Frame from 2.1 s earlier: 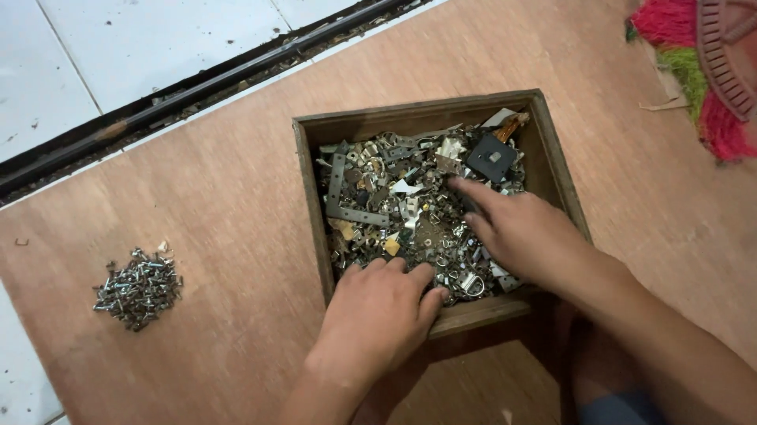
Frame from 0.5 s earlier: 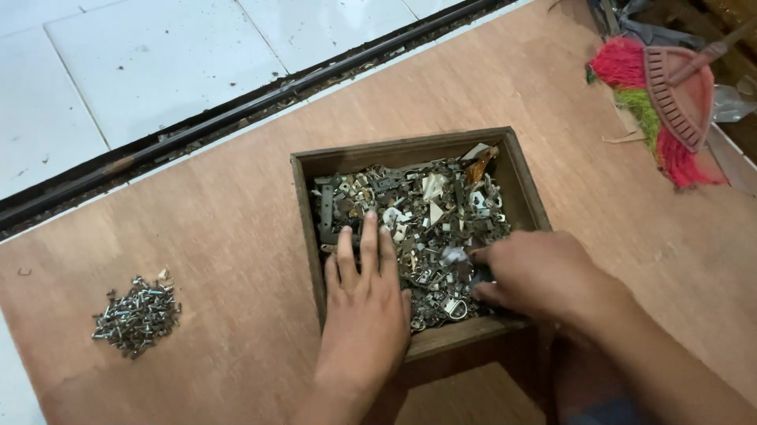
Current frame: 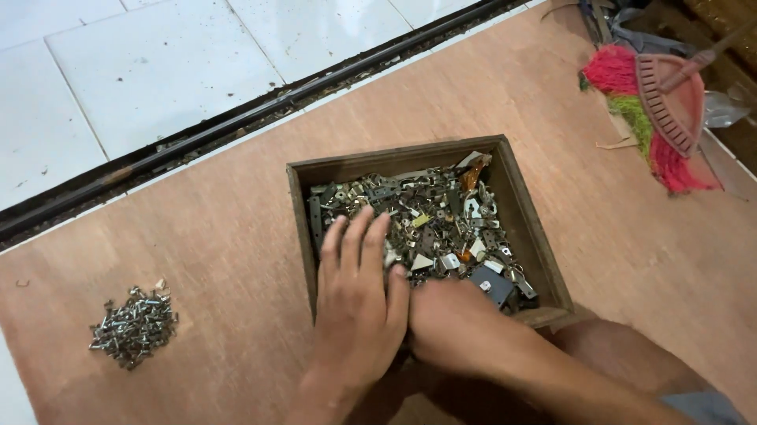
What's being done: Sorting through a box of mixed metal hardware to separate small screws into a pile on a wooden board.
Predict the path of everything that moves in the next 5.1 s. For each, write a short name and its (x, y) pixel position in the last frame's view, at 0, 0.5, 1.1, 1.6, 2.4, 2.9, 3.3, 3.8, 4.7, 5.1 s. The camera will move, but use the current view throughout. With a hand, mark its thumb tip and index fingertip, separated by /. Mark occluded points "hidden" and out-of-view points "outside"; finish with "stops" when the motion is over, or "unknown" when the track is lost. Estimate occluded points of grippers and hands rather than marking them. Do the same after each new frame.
left hand: (396, 267)/(386, 218) (405, 300)/(398, 279) (389, 301)/(406, 243) (388, 300)/(396, 286) (396, 316)/(401, 301) (395, 316)/(398, 304) (400, 316)/(402, 304) (400, 319)/(401, 303) (402, 321)/(404, 301) (409, 325)/(405, 300)
right hand: (413, 323)/(411, 316) (441, 315)/(424, 288) (424, 326)/(420, 317) (432, 320)/(418, 297) (436, 228)/(446, 236) (409, 258)/(409, 247) (439, 211)/(437, 231) (407, 257)/(408, 259) (425, 254)/(432, 251) (422, 258)/(430, 258)

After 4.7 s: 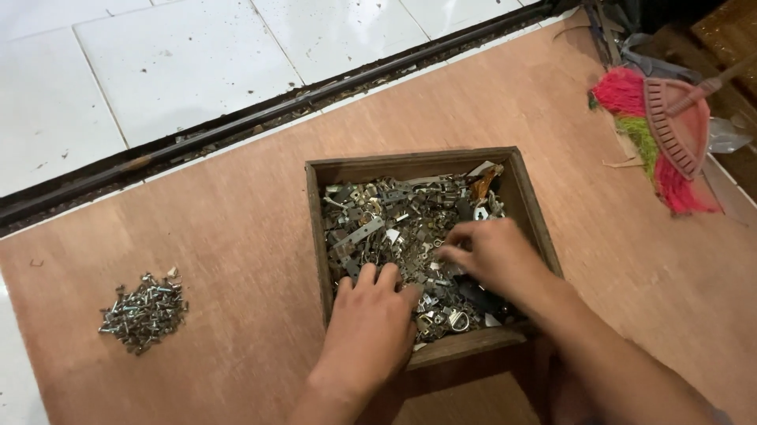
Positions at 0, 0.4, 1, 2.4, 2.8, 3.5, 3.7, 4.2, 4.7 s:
left hand: (410, 323)/(413, 303) (417, 327)/(414, 302) (414, 321)/(411, 302) (415, 324)/(411, 304) (412, 320)/(410, 303) (418, 320)/(415, 295) (410, 321)/(420, 287) (408, 319)/(407, 308) (413, 322)/(407, 307)
right hand: (435, 258)/(442, 256) (432, 262)/(439, 263) (452, 202)/(445, 207) (431, 232)/(430, 231) (424, 225)/(416, 226) (471, 256)/(461, 256) (425, 288)/(417, 262) (430, 272)/(426, 262) (448, 269)/(447, 269)

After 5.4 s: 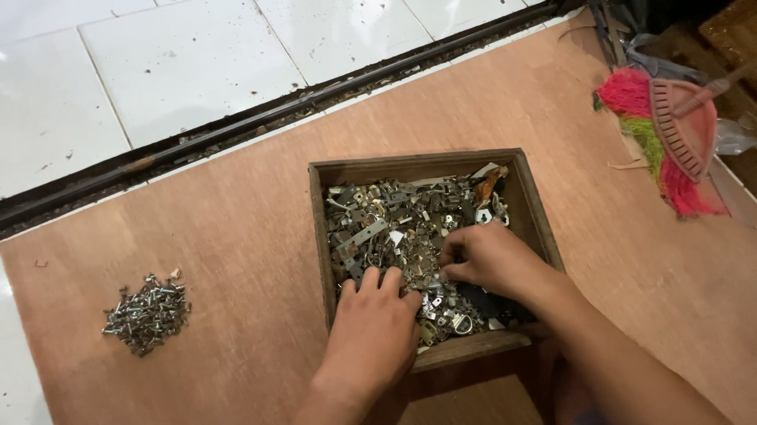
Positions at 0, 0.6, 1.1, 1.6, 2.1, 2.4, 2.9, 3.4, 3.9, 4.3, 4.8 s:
left hand: (415, 324)/(410, 310) (411, 321)/(409, 309) (413, 322)/(409, 310) (409, 321)/(410, 308) (414, 325)/(410, 309) (411, 321)/(411, 308) (413, 321)/(409, 310) (412, 320)/(410, 311) (417, 323)/(410, 307) (415, 325)/(410, 308) (418, 301)/(400, 256)
right hand: (445, 276)/(447, 271) (431, 251)/(427, 244) (419, 253)/(424, 246) (410, 266)/(411, 252) (416, 263)/(413, 253) (432, 249)/(433, 246) (429, 264)/(434, 251) (463, 223)/(469, 236) (425, 261)/(421, 251) (432, 254)/(432, 255) (403, 268)/(394, 256)

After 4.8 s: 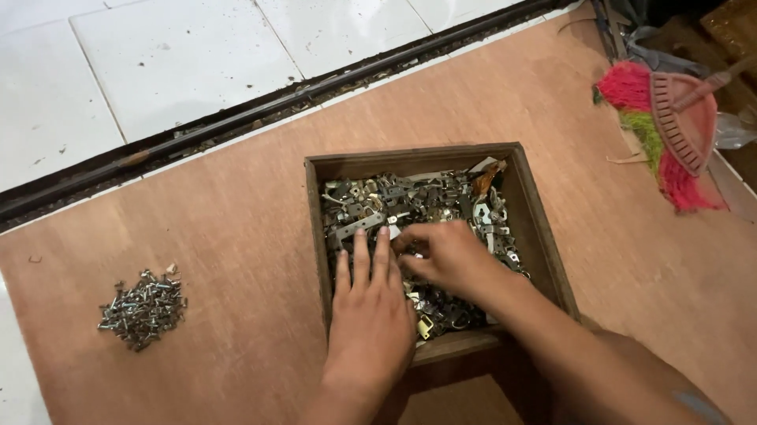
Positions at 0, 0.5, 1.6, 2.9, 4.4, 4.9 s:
left hand: (415, 297)/(398, 252) (410, 302)/(393, 257) (424, 316)/(405, 304) (331, 233)/(306, 200) (325, 257)/(304, 205) (326, 258)/(304, 204)
right hand: (400, 263)/(391, 252) (403, 269)/(392, 258) (415, 247)/(412, 232) (426, 270)/(393, 257) (423, 283)/(391, 276) (420, 265)/(392, 249)

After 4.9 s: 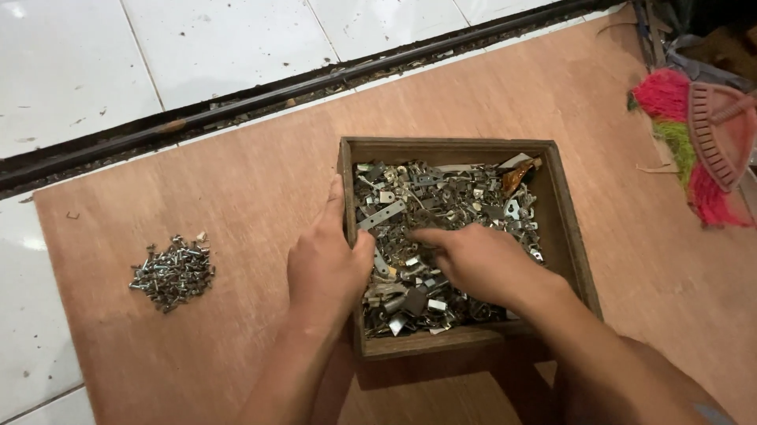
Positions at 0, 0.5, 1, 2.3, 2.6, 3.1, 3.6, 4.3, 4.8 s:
thick gray metal rod: hidden (420, 300) (435, 295) stops
right hand: (446, 253)/(417, 236) (476, 287)/(465, 297) (464, 250)/(462, 243) (461, 189)/(452, 217) (431, 238)/(428, 231) (405, 245)/(406, 240) (429, 214)/(428, 225) (451, 253)/(454, 250) (495, 209)/(487, 204)

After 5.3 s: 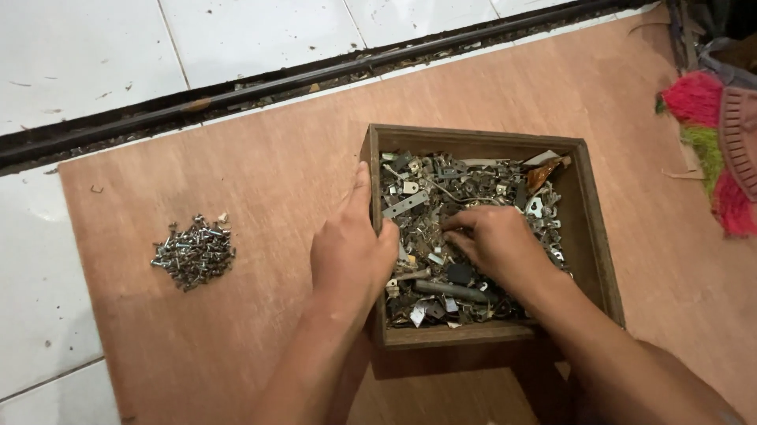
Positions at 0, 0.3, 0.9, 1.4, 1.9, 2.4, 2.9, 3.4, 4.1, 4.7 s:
black square plate: (529, 284) (529, 284) (529, 284) (529, 284) (529, 284) (529, 284) (546, 298) (543, 299) stops
right hand: (452, 239)/(445, 233) (469, 201)/(460, 211) (479, 232)/(479, 232) (467, 238)/(465, 236) (533, 199)/(517, 208) (490, 238)/(488, 236) (492, 257)/(496, 257) (491, 260)/(483, 256) (490, 229)/(494, 223) (489, 242)/(474, 238)

